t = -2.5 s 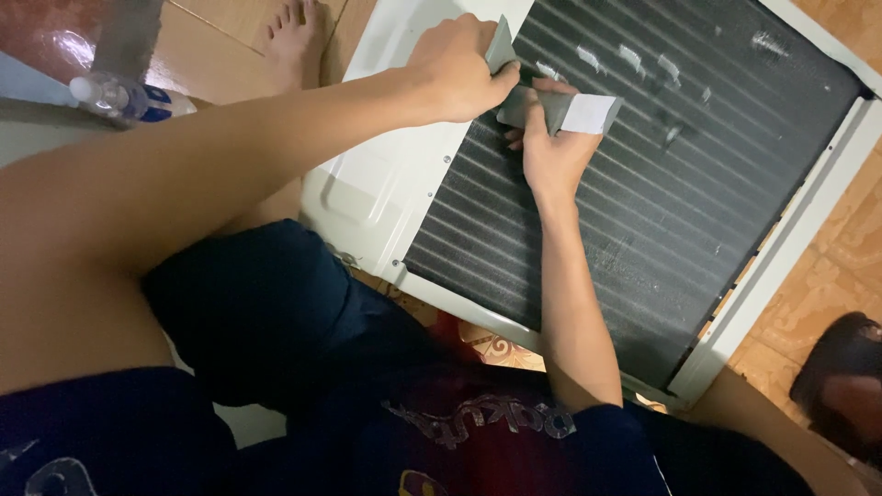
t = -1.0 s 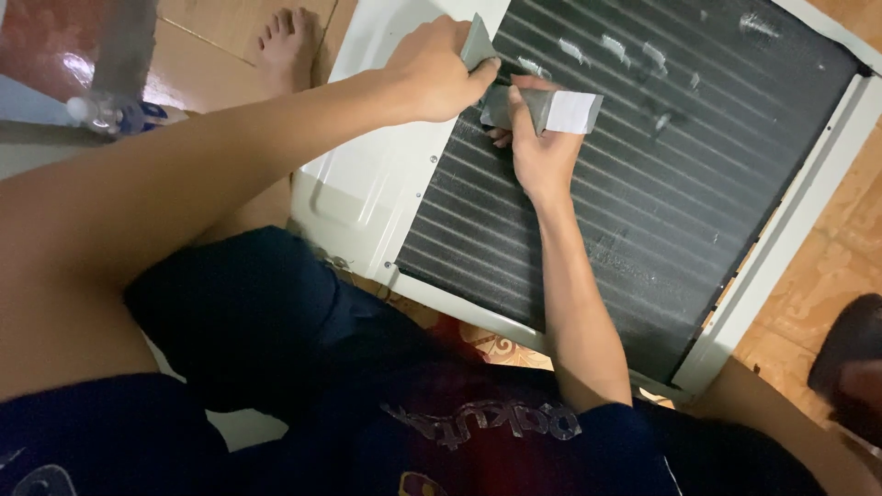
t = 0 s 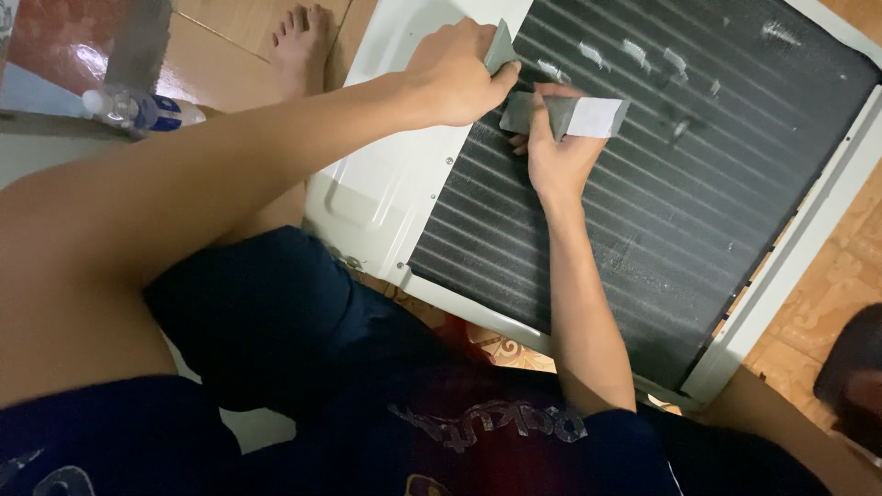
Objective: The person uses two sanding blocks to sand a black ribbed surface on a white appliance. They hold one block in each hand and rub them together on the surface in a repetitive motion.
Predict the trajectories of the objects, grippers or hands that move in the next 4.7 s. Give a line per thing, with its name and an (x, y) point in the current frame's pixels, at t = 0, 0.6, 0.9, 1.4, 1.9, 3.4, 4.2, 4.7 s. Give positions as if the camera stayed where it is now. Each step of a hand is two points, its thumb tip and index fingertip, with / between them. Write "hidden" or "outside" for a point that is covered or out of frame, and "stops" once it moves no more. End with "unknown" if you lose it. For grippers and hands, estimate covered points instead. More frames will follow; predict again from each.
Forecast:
plain grey sanding block: (502, 50) (503, 54) (502, 57) (497, 61) (500, 59) (510, 66) stops
left hand: (506, 66)/(493, 64) (509, 69)/(498, 72) (511, 71)/(492, 61) (516, 67)/(489, 56) (522, 62)/(498, 48) (524, 70)/(501, 65) stops
right hand: (538, 101)/(541, 90) (538, 105)/(542, 95) (539, 107)/(545, 98) (543, 108)/(548, 98) (547, 104)/(551, 92) (546, 101)/(551, 92) (555, 105)/(559, 94) (544, 99)/(552, 91)

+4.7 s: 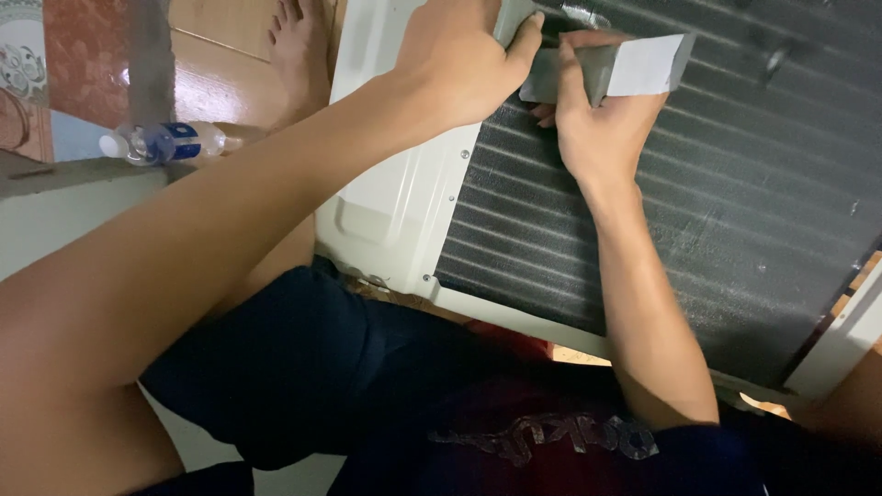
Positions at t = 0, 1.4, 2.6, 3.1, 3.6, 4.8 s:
plain grey sanding block: (514, 19) outside (504, 6) (506, 11) (506, 7) (508, 4)
right hand: (564, 53)/(573, 40) (561, 43)/(559, 55) (576, 52)/(572, 74) (577, 50)/(576, 71) (576, 52)/(569, 77) (574, 54)/(569, 75)

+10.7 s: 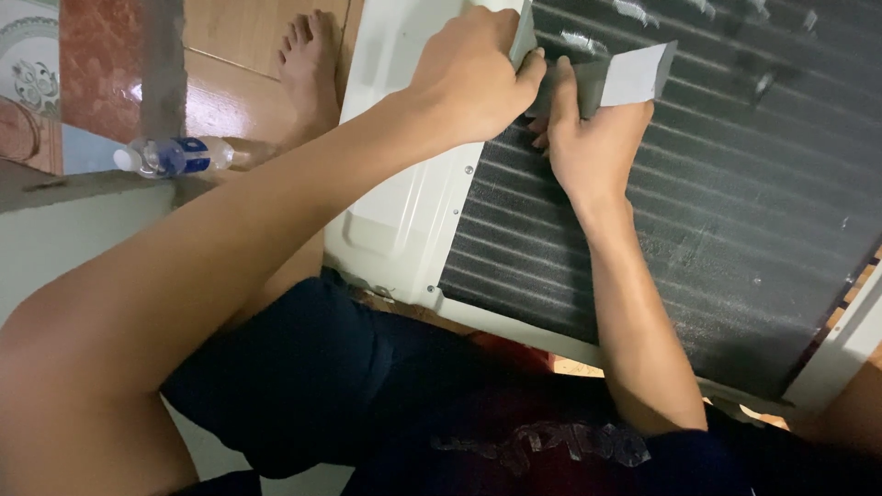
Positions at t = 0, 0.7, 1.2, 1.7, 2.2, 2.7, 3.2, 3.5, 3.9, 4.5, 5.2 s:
plain grey sanding block: (524, 36) (526, 37) (518, 33) (506, 32) (508, 39) (510, 40) (518, 42) (519, 44) (523, 46) stops
grey sanding block with white label: (601, 83) (599, 87) (608, 93) (649, 97) (634, 96) (633, 97) (619, 95) stops
left hand: (532, 57)/(505, 53) (531, 58)/(513, 58) (529, 52)/(507, 47) (525, 39)/(508, 21) (530, 52)/(511, 54) (532, 52)/(507, 68) (535, 57)/(517, 49) (537, 58)/(510, 49) (538, 59)/(517, 35) (538, 61)/(515, 32) (540, 58)/(522, 23)
right hand: (562, 65)/(559, 87) (561, 67)/(552, 90) (562, 69)/(555, 83) (609, 73)/(599, 85) (589, 72)/(590, 88) (588, 74)/(585, 92) (575, 82)/(577, 91) (574, 81)/(575, 95) (576, 78)/(575, 99) (580, 78)/(571, 101) (579, 74)/(572, 92)

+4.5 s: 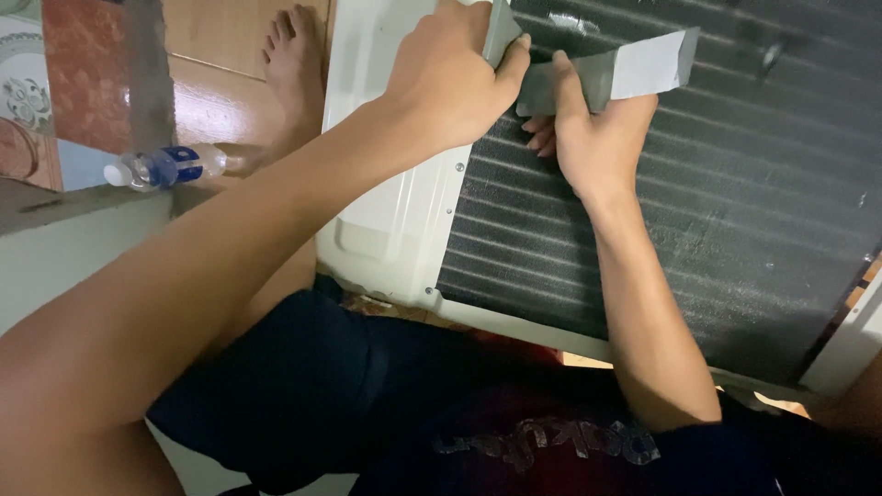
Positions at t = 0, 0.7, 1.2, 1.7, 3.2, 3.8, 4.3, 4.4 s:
left hand: (519, 46)/(492, 17) (519, 43)/(498, 7) (519, 44)/(488, 37) (516, 45)/(494, 25) (518, 41)/(491, 15) (525, 25)/outside (528, 29)/(507, 26) (528, 33)/(507, 36)

